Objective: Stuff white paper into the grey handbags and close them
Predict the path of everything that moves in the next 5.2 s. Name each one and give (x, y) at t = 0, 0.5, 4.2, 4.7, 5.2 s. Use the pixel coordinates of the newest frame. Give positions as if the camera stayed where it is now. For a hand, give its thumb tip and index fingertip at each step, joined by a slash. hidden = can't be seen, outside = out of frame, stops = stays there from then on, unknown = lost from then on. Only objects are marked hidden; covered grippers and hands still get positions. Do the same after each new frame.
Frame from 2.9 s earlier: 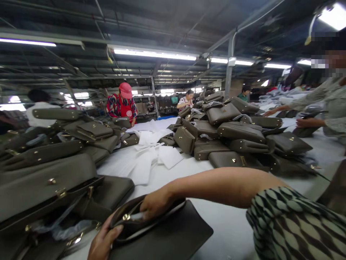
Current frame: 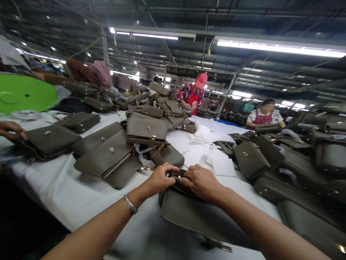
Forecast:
grey handbag with gold clasp: (203, 213) (194, 208) hidden hidden (300, 186)
left hand: (174, 180)/(180, 171) (177, 174)/(180, 167) (203, 199)/(202, 196) (166, 177)/(173, 167) (159, 160)/(160, 163)
right hand: (182, 179)/(187, 183) (179, 176)/(177, 174) unknown

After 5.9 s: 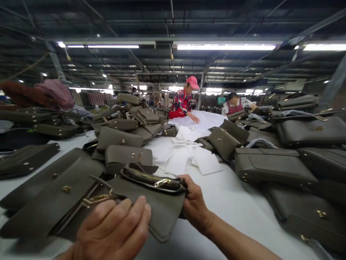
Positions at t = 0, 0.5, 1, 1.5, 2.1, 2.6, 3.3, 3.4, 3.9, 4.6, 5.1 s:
grey handbag with gold clasp: (154, 202) (195, 222) (202, 223) (206, 231) (209, 234) (185, 230) (185, 221) (184, 227) (189, 238) (185, 242) (187, 240)
left hand: (141, 219)/(152, 208) (178, 231)/(178, 223) (186, 206)/(187, 206) (208, 205)/(212, 202) (197, 194)/(195, 193) unknown
right hand: (178, 189)/(176, 183) (204, 212)/(206, 202) (209, 211)/(209, 203) (214, 218)/(216, 210) (213, 223)/(214, 213) (214, 220)/(209, 210) (210, 216)/(203, 199) (210, 218)/(203, 199) (208, 218)/(203, 199) (220, 208)/(207, 193) (189, 202)/(190, 197)

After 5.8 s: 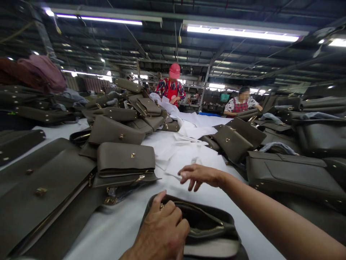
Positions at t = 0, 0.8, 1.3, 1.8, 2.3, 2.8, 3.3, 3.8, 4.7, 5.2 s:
grey handbag with gold clasp: (197, 233) (198, 234) outside hidden outside outside outside outside outside outside
white paper sheet: (210, 158) (200, 155) (208, 216) (191, 253) (178, 226) (182, 212) (210, 181) (197, 202) (193, 194) (195, 212)
left hand: (182, 229)/(182, 230) (187, 226)/(184, 206) (171, 247)/(186, 213) outside/(191, 250) outside/(192, 231) (195, 254)/(181, 239) (184, 251)/(184, 227) (181, 258)/(194, 248) (179, 256)/(183, 244) outside
right hand: (182, 178)/(183, 177) (209, 153)/(205, 142) (225, 217)/(221, 213) outside outside outside/(189, 234) (236, 191)/(228, 186) (213, 215)/(218, 202) (210, 211)/(211, 198) (219, 241)/(195, 225)

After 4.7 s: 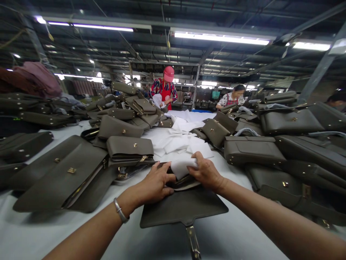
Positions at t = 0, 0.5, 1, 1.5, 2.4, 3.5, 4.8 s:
grey handbag with gold clasp: (184, 200) (185, 207) (183, 214) (186, 216) (183, 208) (171, 200) (173, 195)
white paper sheet: (183, 168) (183, 177) (182, 183) (177, 183) (182, 178) (177, 173) (170, 176)
left hand: (171, 192)/(174, 187) (172, 198)/(175, 194) (171, 176)/(174, 175) (173, 172)/(172, 175) (171, 175)/(170, 176) (164, 171)/(165, 173) (164, 175)/(165, 170)
right hand: (190, 169)/(191, 161) (193, 179)/(181, 175) (196, 185)/(187, 181) (187, 185)/(181, 181) (194, 181)/(191, 182) (180, 175)/(185, 178) (177, 187)/(175, 186)

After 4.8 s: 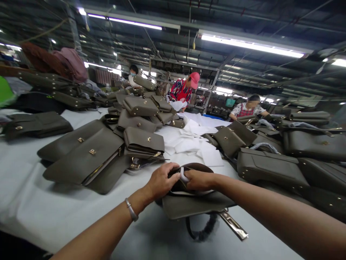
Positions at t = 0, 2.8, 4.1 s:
grey handbag with gold clasp: (192, 196) (190, 174) (194, 192)
left hand: (179, 174)/(180, 169) (173, 188)/(173, 183) (194, 184)/(193, 182)
right hand: (190, 189)/(187, 187) (177, 188)/(176, 192) unknown

